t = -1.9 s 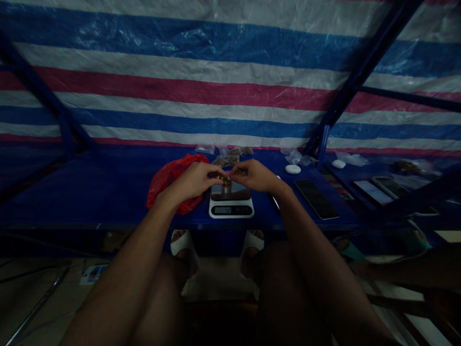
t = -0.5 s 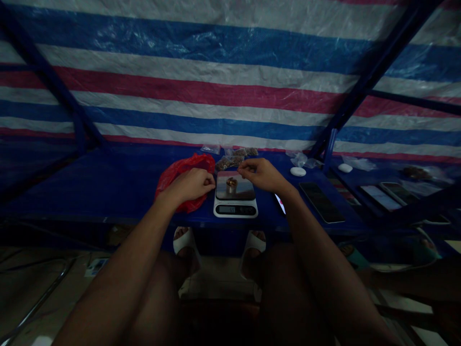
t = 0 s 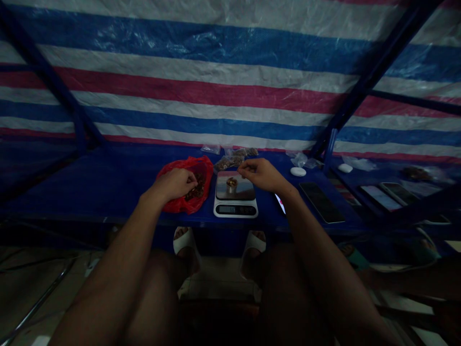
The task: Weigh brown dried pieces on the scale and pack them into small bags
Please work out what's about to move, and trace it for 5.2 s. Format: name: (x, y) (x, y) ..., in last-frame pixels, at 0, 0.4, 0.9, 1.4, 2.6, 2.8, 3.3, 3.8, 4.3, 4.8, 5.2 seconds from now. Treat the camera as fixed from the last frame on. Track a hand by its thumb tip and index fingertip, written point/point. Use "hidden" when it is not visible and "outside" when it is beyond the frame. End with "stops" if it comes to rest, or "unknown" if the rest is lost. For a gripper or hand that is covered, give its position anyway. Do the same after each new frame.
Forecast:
small clear measuring cup: (231, 185) (231, 185) (231, 185) (231, 185) (231, 185) (232, 184) (234, 182) (235, 180) (235, 174) (236, 167) (238, 184)
small clear plastic bag: (210, 149) (210, 149) (213, 149) (215, 150) (218, 183) (220, 183) (222, 184) (220, 183) (218, 179) (218, 171) (218, 150)
left hand: (195, 184)/(195, 186) (211, 146)/(212, 149) unknown
right hand: (239, 171)/(238, 176) (247, 162)/(245, 166) (244, 163)/(242, 166) (241, 166)/(239, 170) (233, 192)/(232, 181) (233, 191)/(232, 185) (231, 192)/(224, 182) (231, 190)/(227, 178) (230, 181)/(224, 170) (235, 174)/(234, 159) (238, 186)/(233, 174)

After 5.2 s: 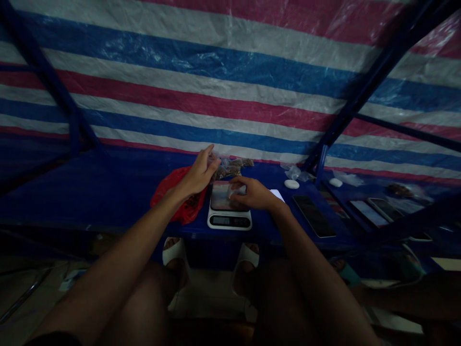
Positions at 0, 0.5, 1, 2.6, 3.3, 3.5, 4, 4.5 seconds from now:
red plastic bag of dried pieces: (179, 194) (179, 194) (182, 192) (171, 196) (170, 194) (176, 194) stops
left hand: (219, 160)/(214, 146) (227, 169)/(221, 161) (201, 168)/(202, 161) (169, 188)/(164, 167) (184, 203)/(186, 199) (182, 200)/(188, 197) (187, 190)/(193, 193) (211, 187)/(216, 187)
right hand: (233, 197)/(228, 185) (228, 200)/(225, 188) (223, 183)/(219, 180) (190, 195)/(185, 195) (201, 185)/(196, 190) (215, 182)/(208, 183) (231, 188)/(224, 188) (234, 189)/(224, 189)

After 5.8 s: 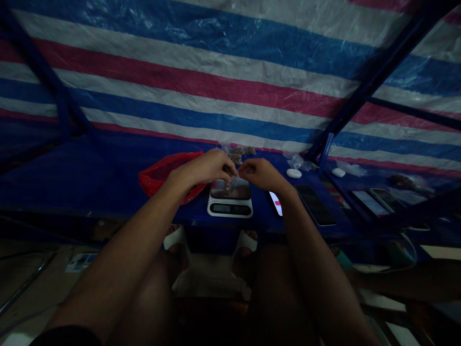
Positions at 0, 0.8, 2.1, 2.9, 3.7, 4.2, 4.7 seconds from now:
left hand: (229, 179)/(238, 177) (233, 170)/(236, 171) (192, 189)/(201, 186) (202, 178)/(207, 177) (233, 179)/(238, 177) (223, 167)/(231, 167) (200, 186)/(207, 185)
right hand: (242, 174)/(237, 174) (239, 173)/(238, 172) (234, 168)/(230, 172) (235, 168)/(232, 174) (239, 167)/(234, 171) (238, 167)/(234, 170) (235, 169)/(233, 173)

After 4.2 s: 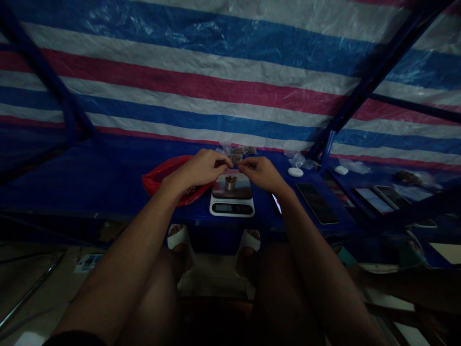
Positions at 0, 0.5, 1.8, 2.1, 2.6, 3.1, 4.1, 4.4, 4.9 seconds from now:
left hand: (224, 167)/(232, 167) (202, 187)/(209, 185) unknown

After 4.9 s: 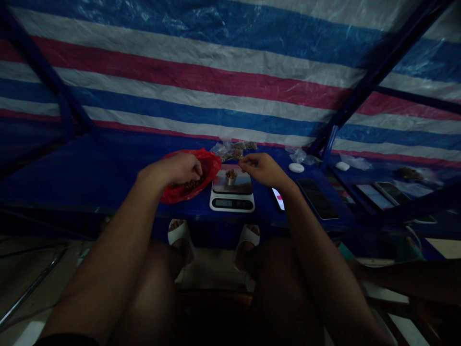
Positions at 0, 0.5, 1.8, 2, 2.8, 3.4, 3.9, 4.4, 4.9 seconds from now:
left hand: (199, 176)/(204, 178) (195, 178)/(200, 180) (231, 173)/(240, 173) (231, 173)/(241, 174) (233, 170)/(242, 166) (237, 167)/(241, 161) (237, 168)/(238, 160) (236, 168)/(234, 166) (232, 171)/(238, 168)
right hand: (241, 166)/(238, 170) (238, 166)/(237, 170) (240, 173)/(237, 175) (237, 172)/(237, 176) (236, 175)/(234, 175) (238, 168)/(238, 172) (239, 169)/(238, 173) (237, 172)/(236, 174) (236, 171)/(234, 174)

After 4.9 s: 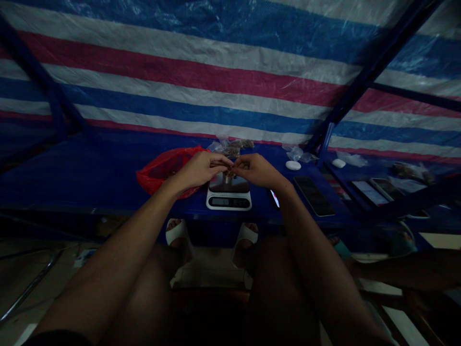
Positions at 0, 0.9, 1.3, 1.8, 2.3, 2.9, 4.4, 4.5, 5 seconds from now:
small clear plastic bag: (215, 147) (215, 147) (215, 147) (215, 147) (215, 147) (218, 142) (210, 173) stops
left hand: (227, 169)/(234, 166) (233, 170)/(236, 166) (226, 162)/(232, 160) (219, 158)/(225, 157) (208, 145)/(215, 144) (225, 154)/(217, 141) (218, 185)/(219, 161) stops
right hand: (232, 170)/(230, 172) (241, 168)/(236, 169) (234, 169)/(232, 170) (233, 167)/(231, 172) (236, 168)/(229, 169) (238, 163)/(234, 161) (226, 179)/(225, 169) (226, 178)/(223, 168) (223, 178)/(217, 170)

